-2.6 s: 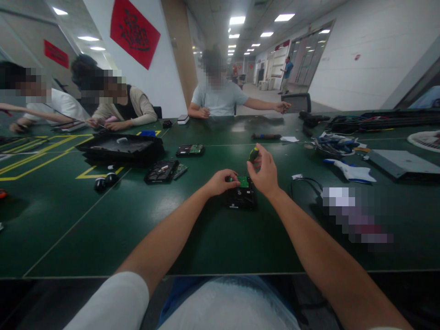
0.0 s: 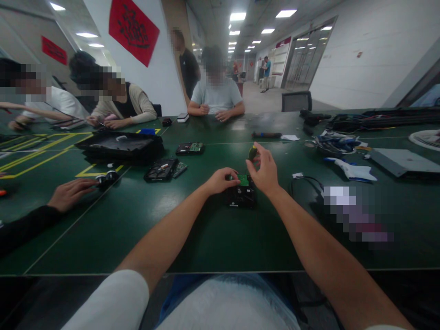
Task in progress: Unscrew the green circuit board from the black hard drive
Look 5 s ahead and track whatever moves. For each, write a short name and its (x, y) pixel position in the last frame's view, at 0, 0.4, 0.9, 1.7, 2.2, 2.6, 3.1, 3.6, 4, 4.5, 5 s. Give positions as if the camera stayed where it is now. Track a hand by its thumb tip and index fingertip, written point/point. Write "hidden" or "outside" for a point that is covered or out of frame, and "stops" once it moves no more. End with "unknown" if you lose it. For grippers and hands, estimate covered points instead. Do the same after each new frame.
right hand: (250, 161)/(255, 143) (250, 162)/(255, 142) (251, 162)/(256, 142) (251, 161)/(256, 142) (250, 160)/(256, 142) (251, 159)/(256, 142) (259, 149)/(254, 147) (257, 150)/(253, 151) (258, 149)/(253, 149) (264, 146)/(254, 152) (261, 147)/(254, 153)

